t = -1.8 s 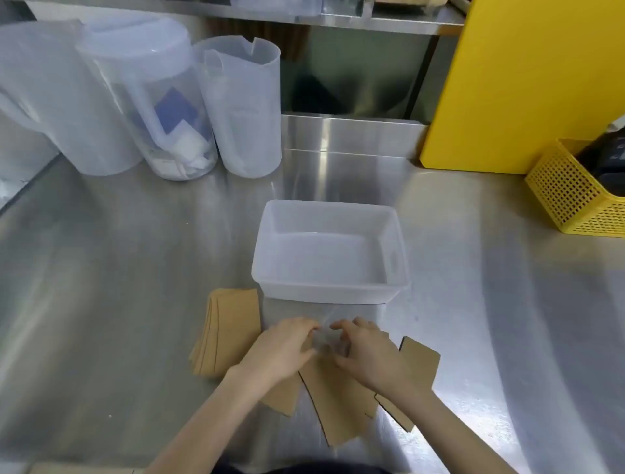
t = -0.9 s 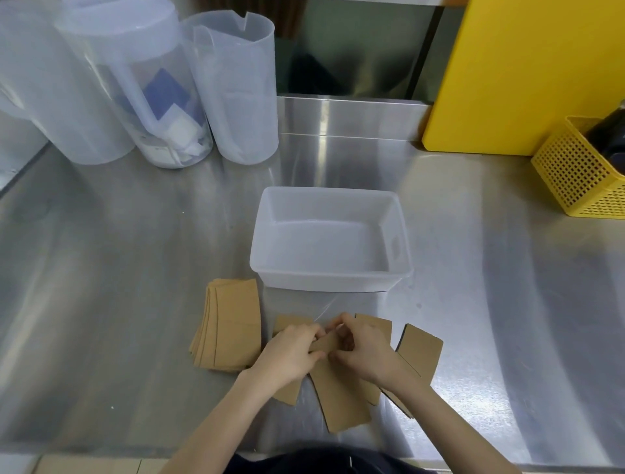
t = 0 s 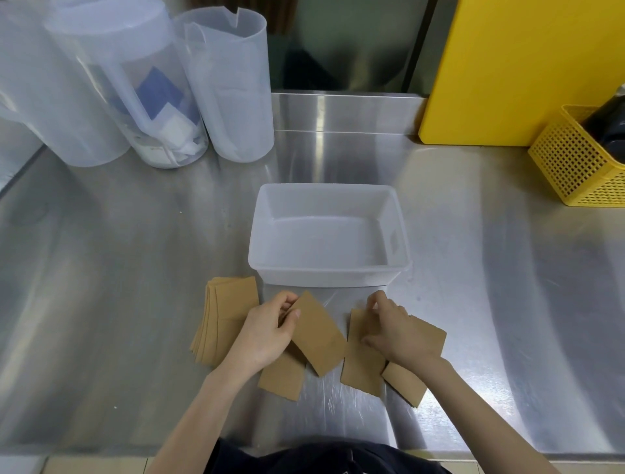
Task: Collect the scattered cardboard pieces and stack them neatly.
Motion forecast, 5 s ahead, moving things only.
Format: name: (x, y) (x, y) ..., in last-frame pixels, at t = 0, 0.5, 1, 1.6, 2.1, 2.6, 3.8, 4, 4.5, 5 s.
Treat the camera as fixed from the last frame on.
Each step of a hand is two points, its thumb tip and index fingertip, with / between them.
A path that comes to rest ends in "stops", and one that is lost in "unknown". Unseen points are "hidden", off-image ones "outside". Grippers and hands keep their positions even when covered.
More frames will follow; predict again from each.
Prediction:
brown cardboard piece: (314, 333) (317, 324) (324, 326) (335, 331) (340, 332) (325, 323) (231, 313) (228, 314) (245, 309) (297, 307)
brown cardboard piece: (366, 352) (372, 319) (338, 326) hidden hidden hidden hidden hidden hidden hidden
brown cardboard piece: (415, 361) (415, 361) (415, 361) (414, 362) (408, 355) (362, 317) hidden hidden hidden hidden
brown cardboard piece: (286, 361) (286, 361) (286, 361) (286, 361) (286, 361) (286, 361) (284, 361) (282, 361) (320, 328) (325, 323)
left hand: (297, 302)/(302, 296) (300, 295)/(309, 293) (306, 295)/(316, 290) (317, 304)/(322, 293) (320, 305)/(326, 296) (305, 300)/(311, 290) (204, 300)/(209, 286) (202, 300)/(208, 290) (221, 292)/(226, 281) (277, 286)/(287, 273)
right hand: (364, 337)/(370, 309) (357, 296)/(355, 281) (320, 294)/(319, 277) (404, 341)/(420, 303) (408, 350)/(414, 316) (358, 294)/(349, 274) (290, 344)/(301, 310) (296, 347)/(304, 314) (337, 297)/(330, 276) (323, 289)/(321, 282)

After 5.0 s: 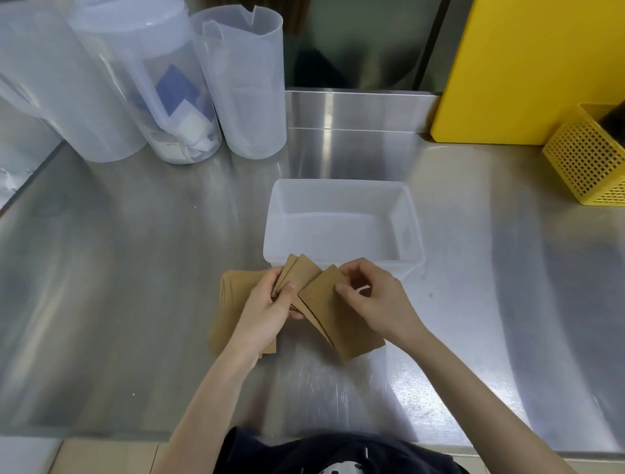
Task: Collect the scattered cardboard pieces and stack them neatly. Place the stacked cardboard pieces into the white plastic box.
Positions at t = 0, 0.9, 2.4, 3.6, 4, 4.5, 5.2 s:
brown cardboard piece: (312, 298) (342, 300) (349, 326) (247, 301) hidden hidden hidden
stack of brown cardboard pieces: (243, 313) (243, 313) (243, 313) (243, 313) (242, 308) (238, 317) (278, 311)
left hand: (292, 278)/(302, 266) (317, 295)/(320, 287) (323, 324)/(321, 306) (244, 289)/(214, 254) (242, 292)/(229, 282) (236, 304)/(222, 286) (286, 335)/(258, 281)
right hand: (337, 282)/(335, 274) (370, 312)/(374, 283) (372, 326)/(368, 311) (253, 304)/(269, 298) (248, 307)/(269, 283) (228, 325)/(241, 312) (280, 347)/(290, 289)

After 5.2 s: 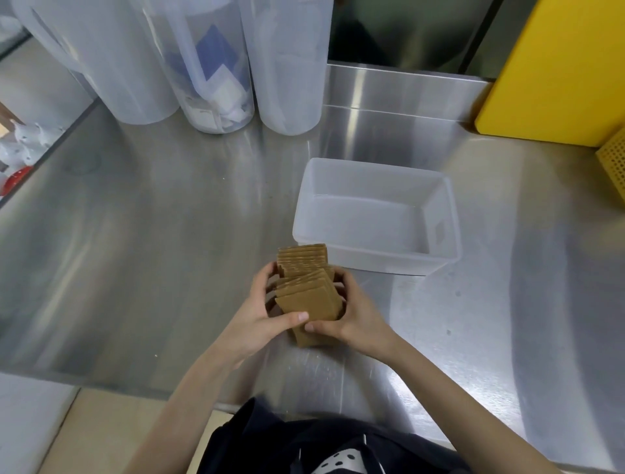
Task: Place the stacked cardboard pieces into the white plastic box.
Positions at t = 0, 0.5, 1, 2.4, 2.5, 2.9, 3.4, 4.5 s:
stack of brown cardboard pieces: (308, 293) (341, 290) (343, 296) (332, 308) (335, 309) (339, 307) (339, 308) (349, 293)
left hand: (312, 318)/(286, 260) (354, 327)/(320, 262) (355, 326)/(327, 254) (327, 330)/(299, 264) (327, 331)/(300, 267) (328, 330)/(304, 268) (321, 324)/(309, 274) (324, 317)/(323, 263)
right hand: (303, 328)/(319, 272) (332, 327)/(356, 265) (335, 325)/(355, 274) (347, 332)/(349, 265) (352, 337)/(367, 260) (357, 344)/(378, 270) (364, 331)/(365, 286) (380, 319)/(378, 272)

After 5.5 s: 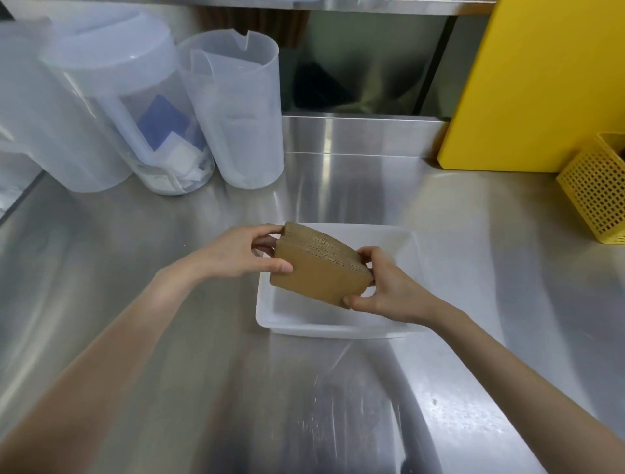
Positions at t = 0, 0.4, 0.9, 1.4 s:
stack of brown cardboard pieces: (320, 266) (308, 272) (298, 278) (290, 285)
left hand: (291, 267)/(298, 229) (306, 249)/(303, 232) (300, 251)/(282, 256) (292, 256)/(295, 249)
right hand: (339, 298)/(350, 256) (307, 308)/(319, 295) (295, 312)/(314, 312) (279, 295)/(299, 301)

